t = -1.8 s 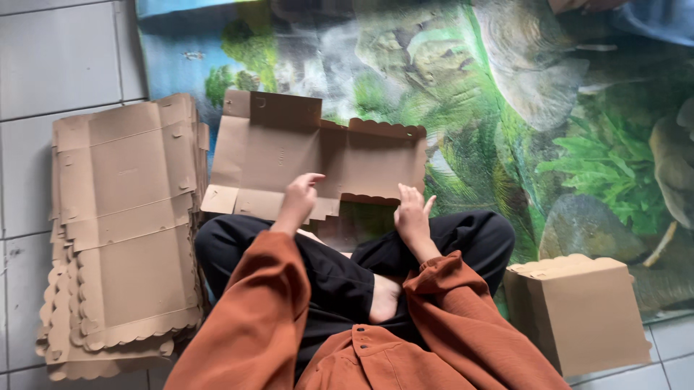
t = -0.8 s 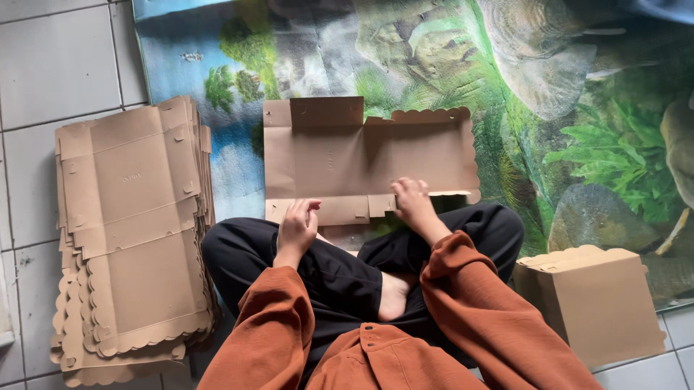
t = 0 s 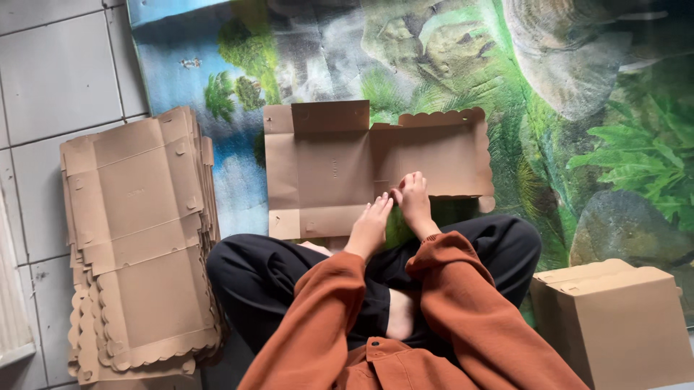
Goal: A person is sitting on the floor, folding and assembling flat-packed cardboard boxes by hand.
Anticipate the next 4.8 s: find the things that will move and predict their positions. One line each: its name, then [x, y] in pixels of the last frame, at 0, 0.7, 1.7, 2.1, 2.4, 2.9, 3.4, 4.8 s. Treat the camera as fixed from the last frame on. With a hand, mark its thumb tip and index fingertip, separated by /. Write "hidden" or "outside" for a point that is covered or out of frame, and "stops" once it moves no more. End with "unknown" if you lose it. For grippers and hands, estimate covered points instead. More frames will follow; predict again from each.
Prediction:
brown cardboard box with scalloped lid: [380, 166] [380, 168] [377, 165] [387, 162] [389, 162] [388, 162] [390, 164] [395, 167]
left hand: [380, 223]/[390, 199] [377, 223]/[389, 193] [308, 224]/[310, 207] [314, 225]/[320, 216] [346, 223]/[355, 197] [361, 219]/[353, 194] [342, 221]/[344, 200] [326, 225]/[330, 223]
right hand: [392, 192]/[402, 187] [402, 220]/[395, 199] [366, 227]/[365, 211] [385, 195]/[390, 196] [380, 186]/[387, 182] [372, 221]/[357, 202] [382, 219]/[366, 201] [370, 228]/[375, 224]

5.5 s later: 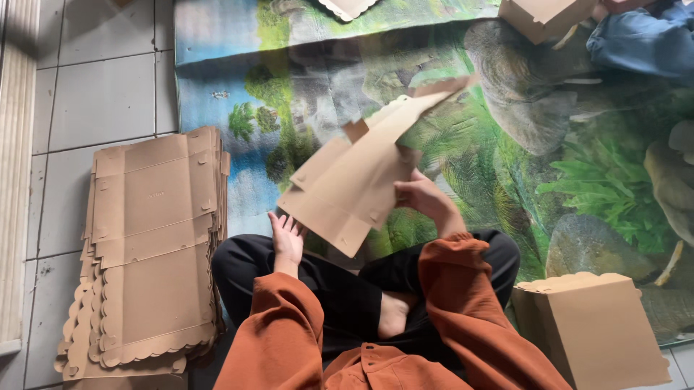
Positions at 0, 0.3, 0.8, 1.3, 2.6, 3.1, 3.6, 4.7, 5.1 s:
brown cardboard box with scalloped lid: [369, 157] [386, 164] [380, 154] [357, 149] stops
left hand: [271, 209]/[285, 217] [310, 212]/[292, 216] [325, 230]/[323, 220] [335, 240]/[321, 221] [339, 253]/[341, 224] [328, 233]/[335, 212] [313, 206]/[304, 193] [338, 207]/[339, 196] [344, 212]/[337, 213]
right hand: [393, 185]/[393, 167] [422, 194]/[428, 188] [411, 239]/[414, 199] [416, 217]/[427, 208] [395, 255]/[390, 230] [378, 231]/[393, 213] [400, 227]/[399, 208] [340, 194]/[324, 177] [331, 176]/[322, 158]

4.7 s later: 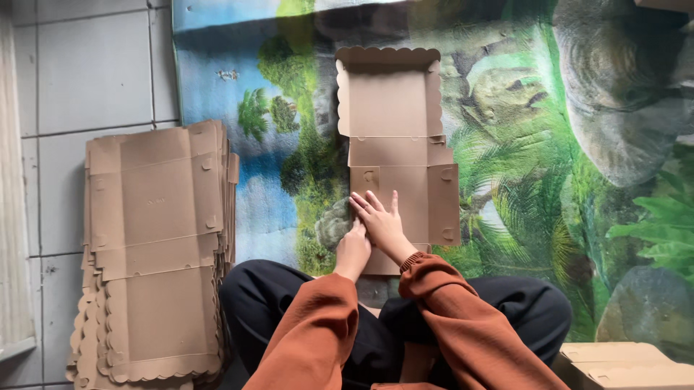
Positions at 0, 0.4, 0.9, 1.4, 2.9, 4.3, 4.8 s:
brown cardboard box with scalloped lid: [388, 158] [388, 160] [390, 169] [394, 178] [396, 182] [388, 188] [389, 187]
left hand: [364, 239]/[365, 222] [370, 243]/[362, 240] [350, 251]/[354, 237] [354, 262]/[357, 248] [344, 262]/[328, 244] [368, 264]/[361, 261] [367, 263]/[361, 259]
right hand: [367, 221]/[349, 199] [358, 195]/[349, 171] [387, 263]/[359, 247] [442, 279]/[445, 263] [402, 296]/[409, 279] [371, 270]/[373, 269] [369, 271]/[370, 267]

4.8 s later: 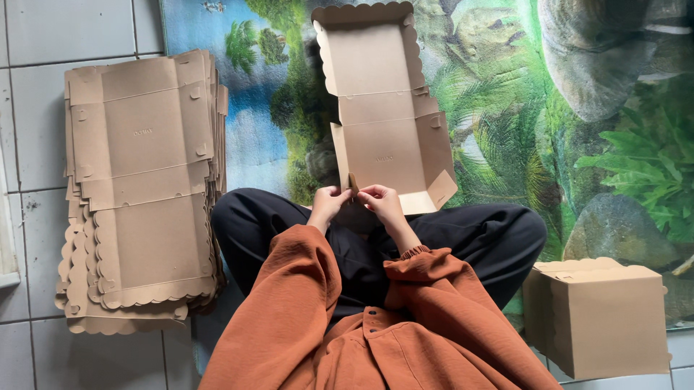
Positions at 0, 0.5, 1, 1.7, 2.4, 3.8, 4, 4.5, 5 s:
left hand: [356, 192]/[350, 191] [358, 195]/[353, 195] [353, 184]/[334, 186] [347, 188]/[338, 190] [340, 192]/[338, 194] [334, 191]/[335, 196] [337, 190]/[336, 196] [338, 189]/[336, 193] [344, 187]/[334, 182]
right hand: [359, 194]/[360, 191] [357, 195]/[360, 191] [355, 192]/[355, 184] [351, 190]/[353, 185] [349, 190]/[350, 183] [471, 199]/[475, 181] [465, 195]/[470, 179] [460, 197]/[465, 181] [454, 200]/[457, 186]

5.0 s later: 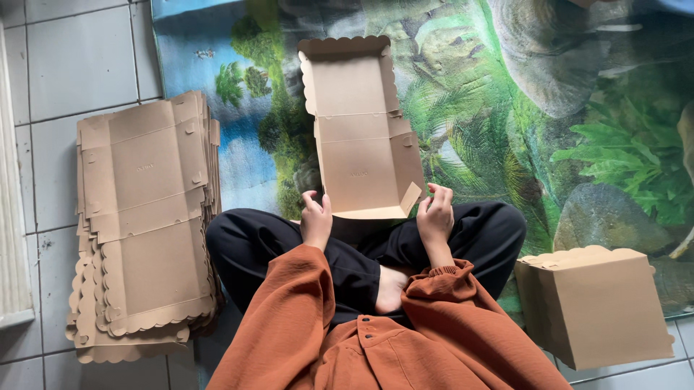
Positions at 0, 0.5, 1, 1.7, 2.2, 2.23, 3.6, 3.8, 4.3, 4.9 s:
left hand: [325, 197]/[316, 194] [347, 206]/[343, 191] [399, 221]/[389, 210] [381, 213]/[377, 208] [384, 216]/[380, 211] [385, 217]/[380, 210] [383, 211]/[384, 208] [382, 210]/[384, 208] [384, 209]/[384, 210] [385, 211]/[382, 213]
right hand: [429, 200]/[429, 187] [433, 196]/[435, 182] [408, 195]/[410, 191] [388, 208]/[401, 191] [384, 210]/[398, 192] [384, 210]/[398, 192] [387, 211]/[396, 206] [387, 211]/[395, 207] [385, 205]/[395, 208] [393, 207]/[402, 209]

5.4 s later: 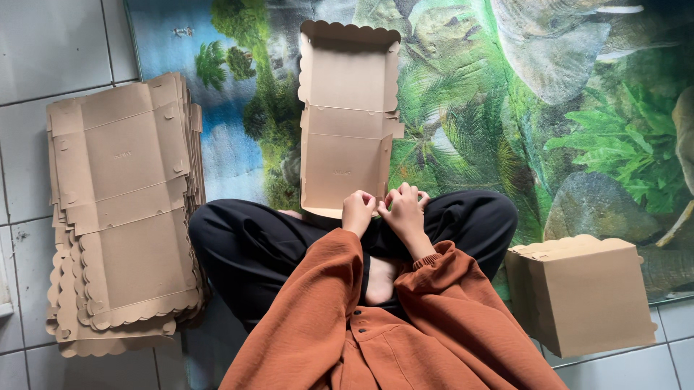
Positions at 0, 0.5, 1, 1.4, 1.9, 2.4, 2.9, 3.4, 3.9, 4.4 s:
left hand: [373, 199]/[372, 201] [373, 199]/[372, 200] [374, 198]/[374, 199] [351, 190]/[349, 182] [315, 191]/[288, 176] [307, 198]/[304, 198] [311, 199]/[304, 201] [306, 198]/[305, 204] [310, 195]/[307, 199] [314, 206]/[308, 190]

